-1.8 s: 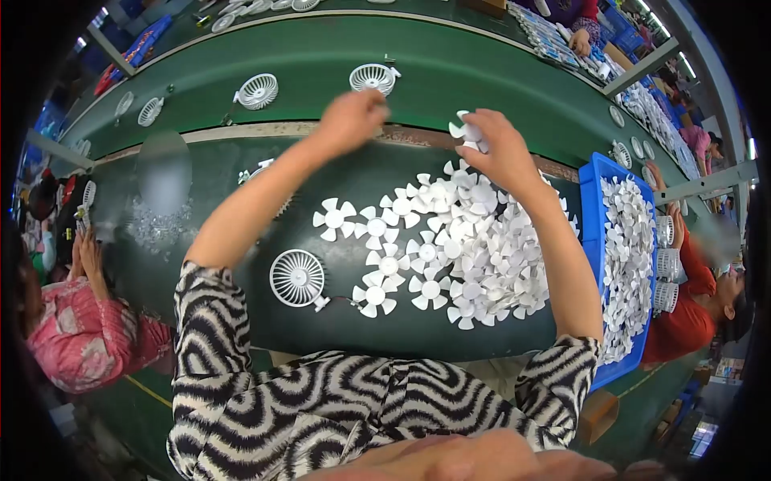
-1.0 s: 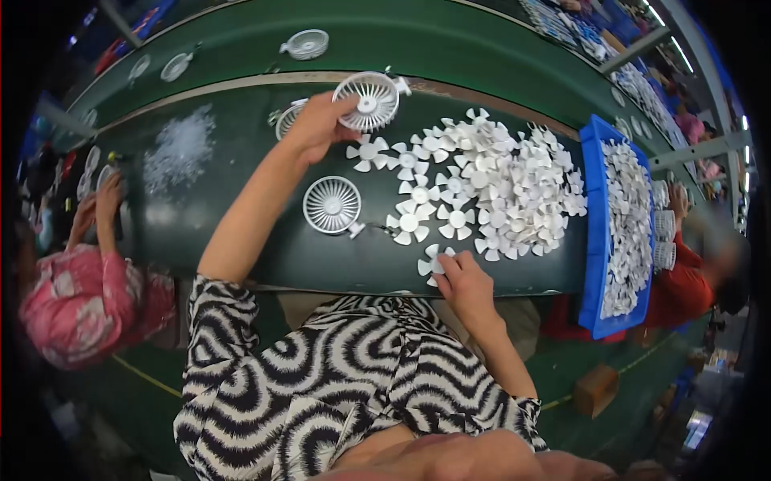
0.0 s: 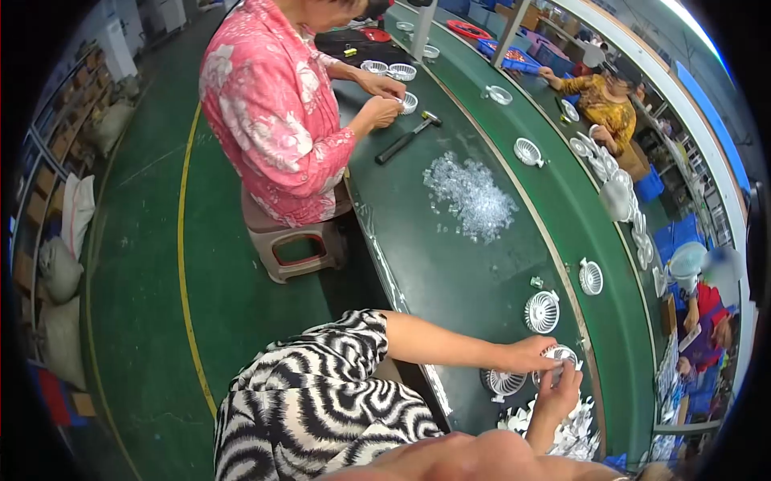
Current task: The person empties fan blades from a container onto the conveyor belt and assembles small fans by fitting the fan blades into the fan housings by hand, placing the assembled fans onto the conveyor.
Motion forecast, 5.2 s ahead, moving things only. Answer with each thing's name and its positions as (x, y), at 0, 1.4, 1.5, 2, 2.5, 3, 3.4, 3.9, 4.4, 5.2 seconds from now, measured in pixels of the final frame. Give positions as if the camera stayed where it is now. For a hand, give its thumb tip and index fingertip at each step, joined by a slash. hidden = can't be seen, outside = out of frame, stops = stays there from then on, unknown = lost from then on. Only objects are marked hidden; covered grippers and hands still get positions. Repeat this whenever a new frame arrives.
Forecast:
white round fan housing: (558, 363) (558, 382) (577, 368) (647, 343) (647, 343) (647, 343) (647, 343) (645, 366) (639, 405) (639, 405)
white round fan housing: (590, 277) (590, 277) (590, 277) (607, 317) (577, 337) (552, 329) (543, 330) (529, 334) (546, 327) (549, 350)
white plastic fan blade: (558, 367) (560, 381) (577, 368) (647, 343) (647, 343) (647, 343) (647, 343) (645, 366) (639, 405) (639, 405)
white plastic fan blade: (543, 367) (543, 367) (543, 367) (543, 367) (543, 367) (539, 366) (539, 370) (539, 370) (537, 370) (546, 350)
left hand: (558, 364)/(557, 357) (552, 379)/(555, 365) (557, 367)/(561, 352) (521, 397)/(528, 385) (561, 314)/(560, 324) (557, 323)/(560, 327) (555, 326)/(558, 324) (544, 327)/(546, 323) (557, 318)/(562, 326) (566, 339)/(563, 347)
right hand: (548, 375)/(566, 362) (553, 385)/(554, 382) (576, 372)/(574, 374) (596, 330)/(608, 322) (572, 365)/(575, 355) (540, 375)/(547, 365) (624, 356)/(632, 349) (633, 372)/(632, 373) (552, 382)/(560, 369) (549, 359)/(564, 351)

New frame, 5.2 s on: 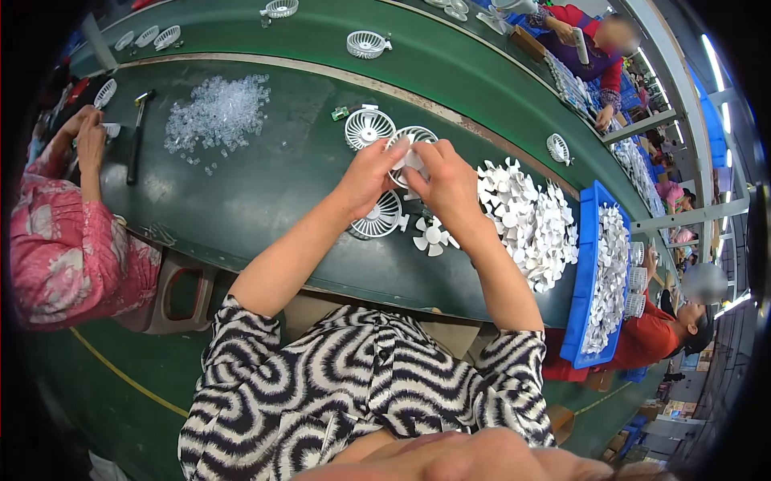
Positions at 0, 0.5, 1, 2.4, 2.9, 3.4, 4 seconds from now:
white round fan housing: (412, 156) (410, 162) (478, 115) (541, 134) stops
white round fan housing: (366, 44) (366, 44) (366, 44) (366, 44) (428, 73) (404, 130) (429, 163)
white plastic fan blade: (410, 159) (410, 162) (478, 115) (541, 133) stops
white plastic fan blade: (454, 194) (454, 194) (454, 194) (423, 184) (432, 183) (439, 177) (432, 164)
left hand: (402, 138)/(413, 146) (409, 158)/(403, 147) (394, 140)/(392, 132) (446, 151)/(436, 137) (416, 65)/(408, 63) (407, 119)/(413, 123) (424, 165)/(419, 162)
right hand: (409, 170)/(416, 150) (418, 169)/(421, 161) (483, 130)/(482, 138) (428, 193)/(440, 179) (448, 190)/(465, 170) (459, 188)/(478, 172) (420, 180)/(429, 161)

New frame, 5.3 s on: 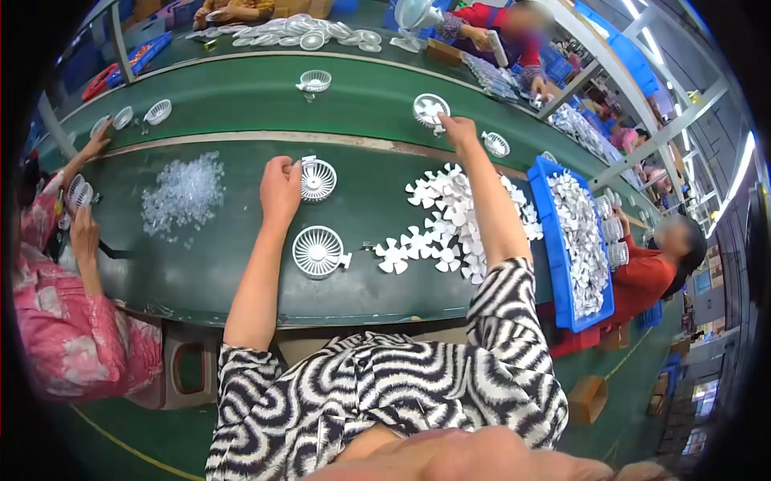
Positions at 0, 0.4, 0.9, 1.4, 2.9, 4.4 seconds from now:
white round fan housing: (431, 111) (504, 136) stops
white round fan housing: (314, 180) (319, 190) (342, 184) (362, 194) (373, 197) (412, 138)
white plastic fan blade: (431, 111) (504, 136) stops
white plastic fan blade: (393, 255) (392, 253) (411, 238) (368, 201) (373, 194) (412, 138)
left hand: (299, 164)/(290, 162) (298, 183)/(295, 179) (336, 180)/(342, 181) (343, 177)/(354, 187) (360, 194)/(360, 193) (336, 183)/(337, 182)
right hand: (437, 117)/(446, 122) (403, 257)/(396, 239) (412, 242)/(409, 236) (369, 219)/(378, 205) (365, 214)/(371, 197) (415, 138)/(417, 146)

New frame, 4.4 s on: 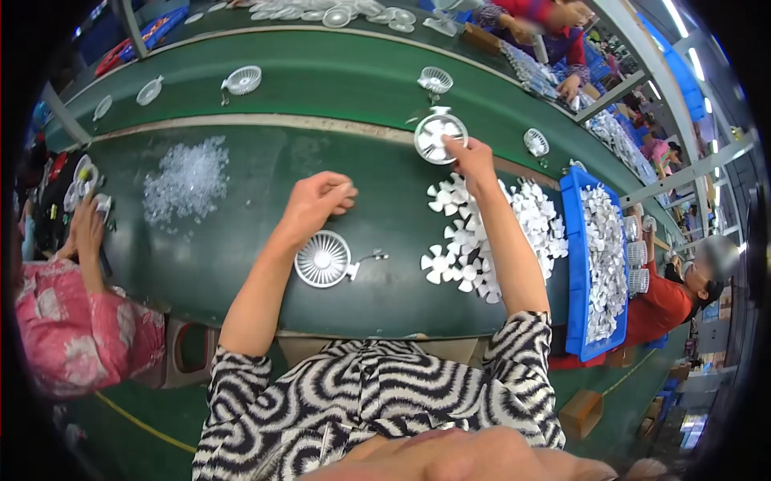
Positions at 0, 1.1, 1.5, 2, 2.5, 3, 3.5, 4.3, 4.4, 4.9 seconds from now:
white round fan housing: (441, 138) (559, 148) stops
white round fan housing: (435, 81) (381, 132) (335, 179) (339, 195) (334, 203) (338, 199) (416, 123) (473, 115) stops
white plastic fan blade: (441, 138) (559, 148) stops
white plastic fan blade: (448, 196) (444, 198) (442, 198) (403, 228) (338, 198) (342, 195) (417, 123) (473, 115) stops
left hand: (347, 187)/(349, 185) (315, 154)/(343, 165) (326, 169)/(335, 168) (339, 176)/(346, 171) (335, 166)/(354, 175) (349, 185)/(346, 176) (331, 170)/(326, 162) (334, 179)/(333, 175) (335, 179)/(334, 175) (338, 188)/(337, 182)
right hand: (444, 137)/(445, 145) (385, 162)/(379, 154) (437, 198)/(441, 187) (417, 230)/(400, 220) (353, 203)/(358, 181) (357, 195)/(361, 186) (424, 134)/(423, 138) (437, 173)/(443, 161) (442, 170)/(449, 157) (408, 176)/(405, 170)

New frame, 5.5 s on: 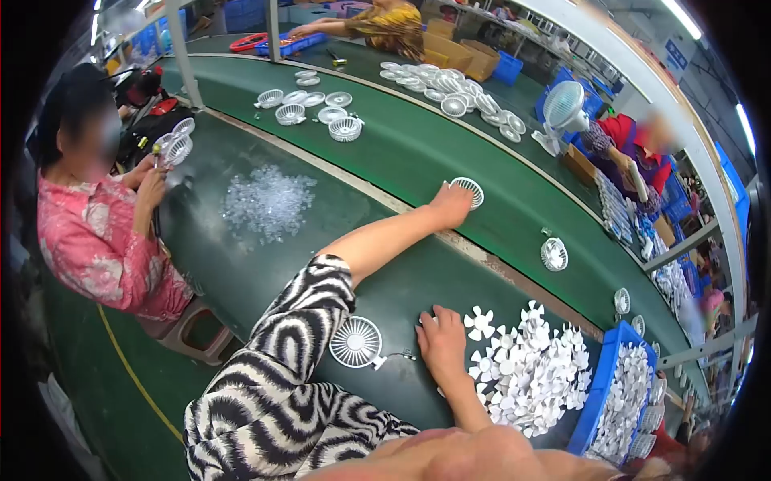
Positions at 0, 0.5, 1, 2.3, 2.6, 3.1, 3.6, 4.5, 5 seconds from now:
white round fan housing: (465, 194) (402, 251) (387, 259) (396, 273) (406, 303) (401, 304) (511, 252) (580, 291) (580, 291)
white round fan housing: (355, 342) (355, 342) (355, 342) (355, 342) (355, 342) (355, 342) (358, 341) (399, 286) (399, 290)
white plastic fan blade: hidden hidden (434, 328) (406, 269) (408, 295) (398, 296) (512, 250) (580, 291) (580, 291)
white plastic fan blade: (479, 322) (479, 322) (479, 322) (479, 322) (479, 322) (479, 322) (479, 322) (400, 292) (399, 287)
left hand: (460, 209)/(465, 200) (415, 275)/(414, 265) (373, 242)/(373, 237) (393, 282)/(392, 271) (402, 297)/(406, 287) (401, 301)/(409, 292) (373, 331)/(379, 318) (393, 262)/(406, 277) (400, 285)/(404, 278)
right hand: (422, 331)/(427, 316) (420, 329)/(424, 314) (432, 338)/(440, 330) (403, 292)/(412, 270) (405, 308)/(426, 290) (399, 316)/(422, 307) (510, 277)/(507, 283) (404, 310)/(414, 296) (407, 299)/(420, 282)

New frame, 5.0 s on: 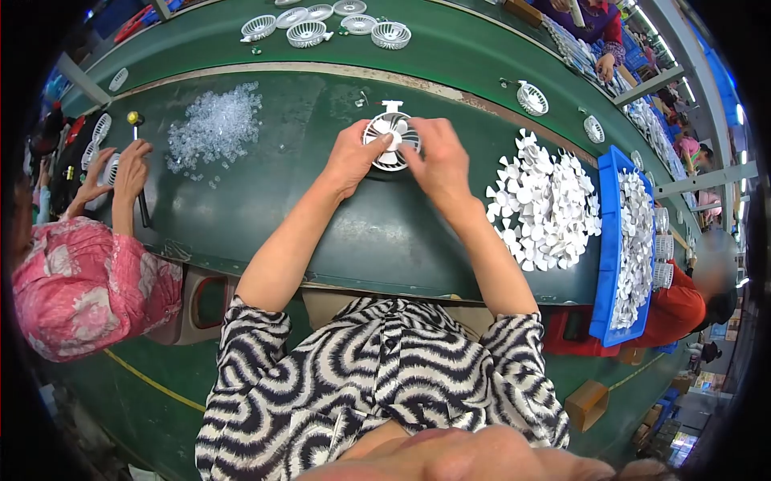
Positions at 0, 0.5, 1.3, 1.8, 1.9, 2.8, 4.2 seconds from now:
white round fan housing: (392, 142) (399, 148) (392, 161) (444, 240) (441, 249) (454, 307) (434, 233)
white plastic fan blade: (390, 139) (399, 147) (392, 159) hidden hidden hidden (490, 241)
left hand: (391, 136)/(390, 131) (399, 144)/(399, 134) (390, 130)/(408, 127) (468, 288)/(463, 208) (462, 299)/(461, 218) (468, 348)/(477, 287) (448, 237)/(448, 193)
right hand: (404, 147)/(413, 124) (404, 151)/(412, 150) (391, 170)/(393, 151) (440, 270)/(449, 239) (441, 278)/(447, 248) (445, 302)/(437, 296) (493, 264)/(498, 235)

